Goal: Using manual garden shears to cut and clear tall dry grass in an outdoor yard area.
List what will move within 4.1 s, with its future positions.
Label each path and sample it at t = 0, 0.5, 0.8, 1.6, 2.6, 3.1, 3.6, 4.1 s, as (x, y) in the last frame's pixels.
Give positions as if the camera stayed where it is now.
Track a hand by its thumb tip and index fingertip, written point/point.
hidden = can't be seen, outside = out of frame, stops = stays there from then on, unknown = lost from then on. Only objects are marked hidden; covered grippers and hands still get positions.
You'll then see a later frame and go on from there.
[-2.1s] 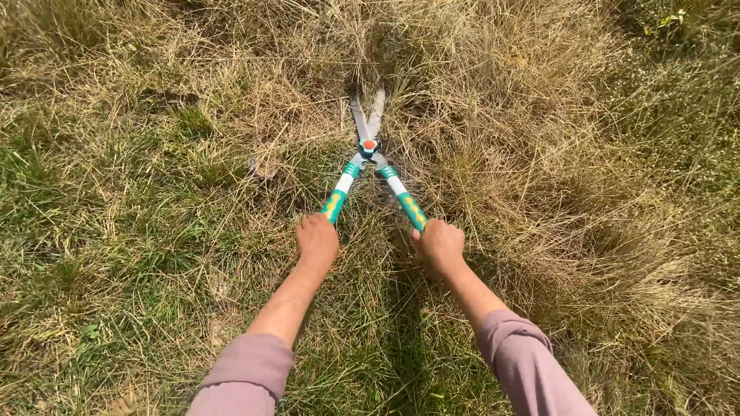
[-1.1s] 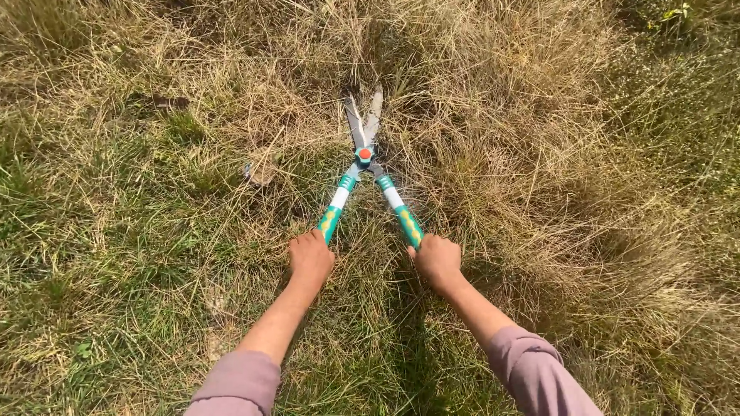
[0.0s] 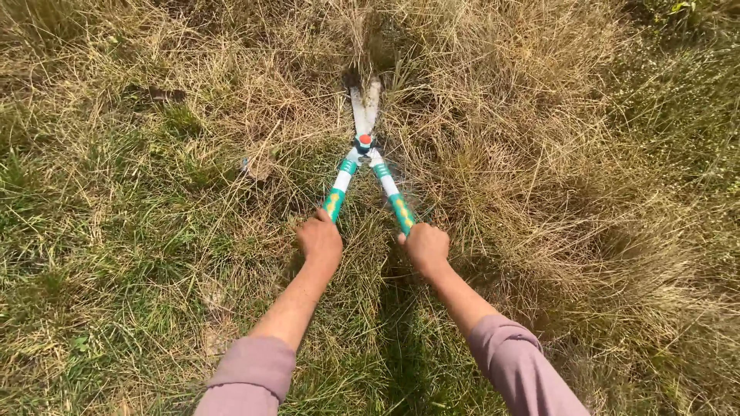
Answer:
left hand: (330, 233)/(318, 223) (335, 239)/(322, 228) (335, 245)/(321, 233) (336, 245)/(323, 226) (332, 236)/(317, 219) (341, 239)/(331, 225) (312, 228)/(302, 212) (328, 231)/(318, 213)
right hand: (399, 237)/(418, 246) (407, 241)/(427, 252) (408, 243)/(435, 251) (414, 242)/(434, 250) (407, 233)/(431, 240) (414, 237)/(434, 245) (431, 221)/(454, 231) (412, 219)/(437, 234)

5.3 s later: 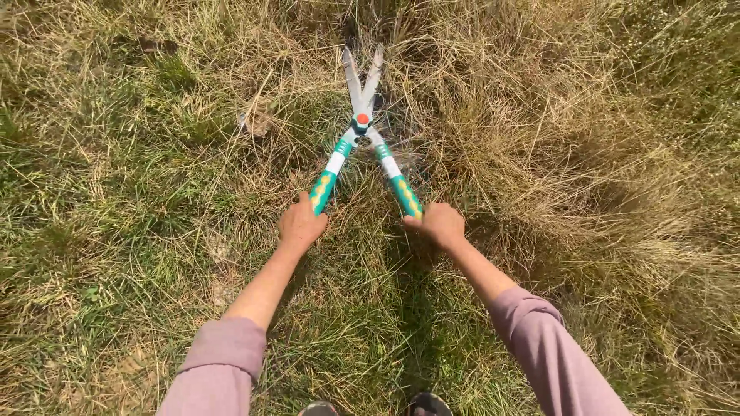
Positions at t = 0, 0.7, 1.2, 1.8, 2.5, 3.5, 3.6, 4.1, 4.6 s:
garden shears with teal and white handles: (362, 127) (324, 89) (331, 98) (335, 109) (329, 104) (332, 107) (336, 112) (336, 118) (328, 109)
left hand: (322, 218)/(307, 201) (309, 187)/(286, 170) (319, 193)/(297, 177) (291, 195)/(271, 174) (313, 195)/(296, 182) (316, 199)/(296, 189) (302, 200)/(283, 190) (310, 210)/(285, 196) (297, 197)/(276, 186)
right hand: (404, 221)/(427, 225) (360, 176)/(382, 189) (377, 187)/(398, 193) (395, 187)/(415, 198) (380, 192)/(396, 200) (388, 193)/(409, 196) (398, 194)/(418, 199) (394, 206)/(416, 208) (386, 195)/(405, 201)

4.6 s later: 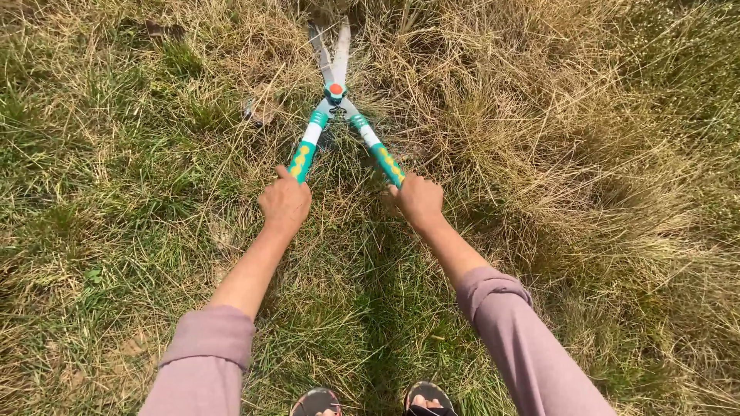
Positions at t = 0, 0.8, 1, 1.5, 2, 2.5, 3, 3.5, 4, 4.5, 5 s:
garden shears with teal and white handles: (335, 98) (345, 101) (342, 105) (336, 99) (340, 104) (343, 105) (339, 104) (343, 110) (342, 112) (336, 115) (259, 122)
left hand: (302, 186)/(281, 174) (314, 189)/(294, 176) (291, 187)/(270, 171) (310, 187)/(287, 174) (321, 202)/(297, 188) (313, 196)/(289, 180) (320, 192)/(299, 178) (321, 197)/(298, 182) (302, 190)/(277, 173) (301, 198)/(282, 179) (221, 231)/(205, 215)
right hand: (390, 186)/(409, 193) (401, 179)/(416, 173) (412, 190)/(429, 186) (373, 191)/(398, 196) (384, 191)/(410, 194) (398, 189)/(421, 192) (381, 190)/(405, 196) (399, 194)/(420, 202) (396, 199)/(416, 201) (381, 205)/(399, 199) (373, 192)/(383, 180)

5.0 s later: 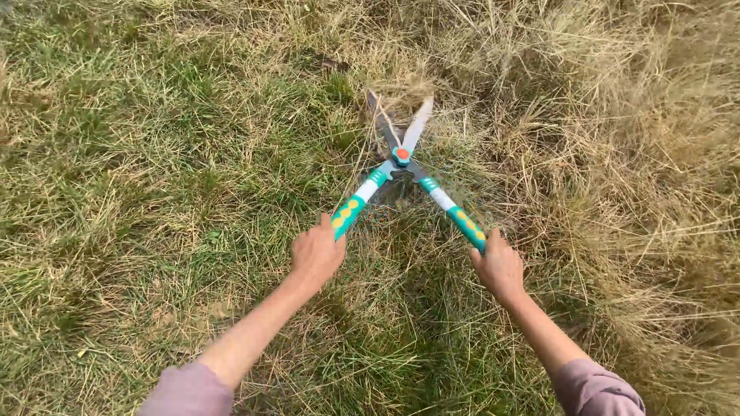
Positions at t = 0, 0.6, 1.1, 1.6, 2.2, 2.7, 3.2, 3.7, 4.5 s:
garden shears with teal and white handles: (401, 161) (341, 157) (439, 157) (487, 172) (533, 151) (515, 164) (510, 154) (511, 148) (514, 153)
left hand: (339, 240)/(328, 221) (297, 256)/(279, 252) (403, 255)/(373, 228) (411, 257)/(400, 232) (464, 215)/(443, 193) (465, 226)/(446, 202) (459, 214)/(448, 196) (452, 203)/(441, 189) (457, 210)/(441, 193)
right hand: (475, 252)/(485, 243) (414, 236)/(424, 225) (489, 248)/(501, 237) (531, 275)/(540, 269) (548, 249)/(564, 245) (512, 257)/(526, 254) (525, 242)/(536, 248) (520, 232)/(530, 240) (521, 234)/(530, 241)

